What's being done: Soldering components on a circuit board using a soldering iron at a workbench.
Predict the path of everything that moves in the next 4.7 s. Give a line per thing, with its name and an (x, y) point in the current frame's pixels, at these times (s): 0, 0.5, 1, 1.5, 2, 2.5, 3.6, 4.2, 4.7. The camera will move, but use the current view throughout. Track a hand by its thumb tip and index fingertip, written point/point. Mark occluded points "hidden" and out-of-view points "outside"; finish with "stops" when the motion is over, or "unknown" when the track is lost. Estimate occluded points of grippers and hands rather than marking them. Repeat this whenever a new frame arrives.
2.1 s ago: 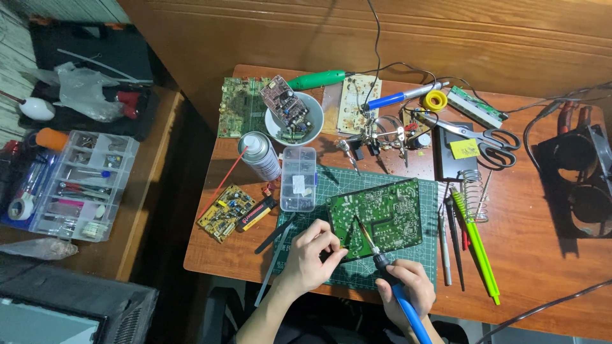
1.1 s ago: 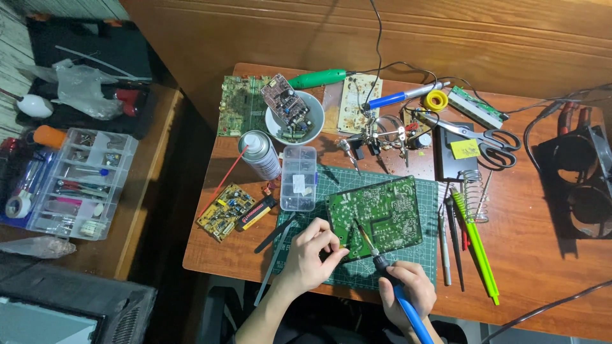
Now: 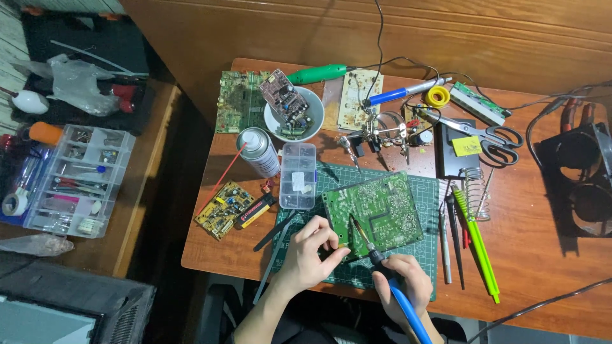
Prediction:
right hand: (376, 272)/(385, 264) (382, 277)/(388, 268) (389, 278)/(395, 272) (387, 276)/(392, 272) (387, 276)/(391, 272) (387, 275)/(391, 272) (386, 274)/(393, 268) (381, 273)/(391, 261) (387, 271)/(395, 263)

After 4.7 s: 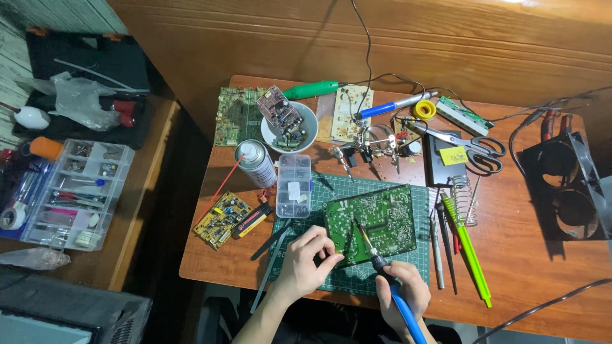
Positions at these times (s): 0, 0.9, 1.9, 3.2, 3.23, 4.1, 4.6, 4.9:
blue soldering iron with black collar: (391, 287) (391, 285) (408, 291) (397, 294) stops
right hand: (381, 277)/(388, 269) (382, 277)/(389, 269) (404, 281)/(406, 276) (390, 283)/(393, 280) (389, 284)/(392, 280) (385, 283)/(387, 279) (389, 282)/(393, 278) (390, 280)/(393, 276)

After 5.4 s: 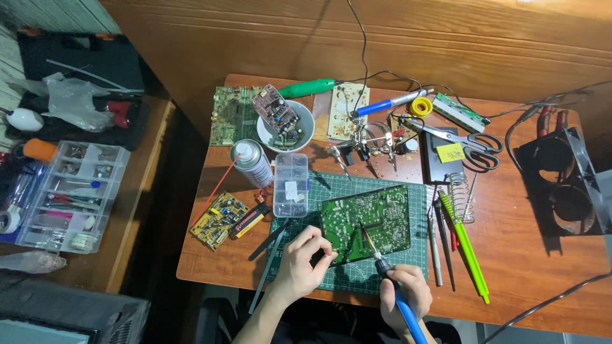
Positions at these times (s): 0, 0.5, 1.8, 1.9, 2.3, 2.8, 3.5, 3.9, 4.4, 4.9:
right hand: (387, 280)/(391, 274) (390, 280)/(395, 273) (399, 279)/(399, 273) (401, 280)/(401, 276) (399, 279)/(400, 274) (393, 276)/(395, 273) (393, 278)/(396, 273) (397, 279)/(398, 275) stops

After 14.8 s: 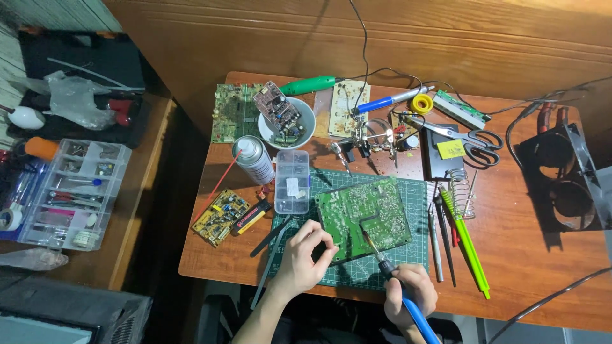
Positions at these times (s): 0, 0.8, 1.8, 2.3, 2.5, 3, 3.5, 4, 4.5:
left hand: (335, 247)/(328, 249) (335, 246)/(330, 236) (335, 246)/(329, 239) stops

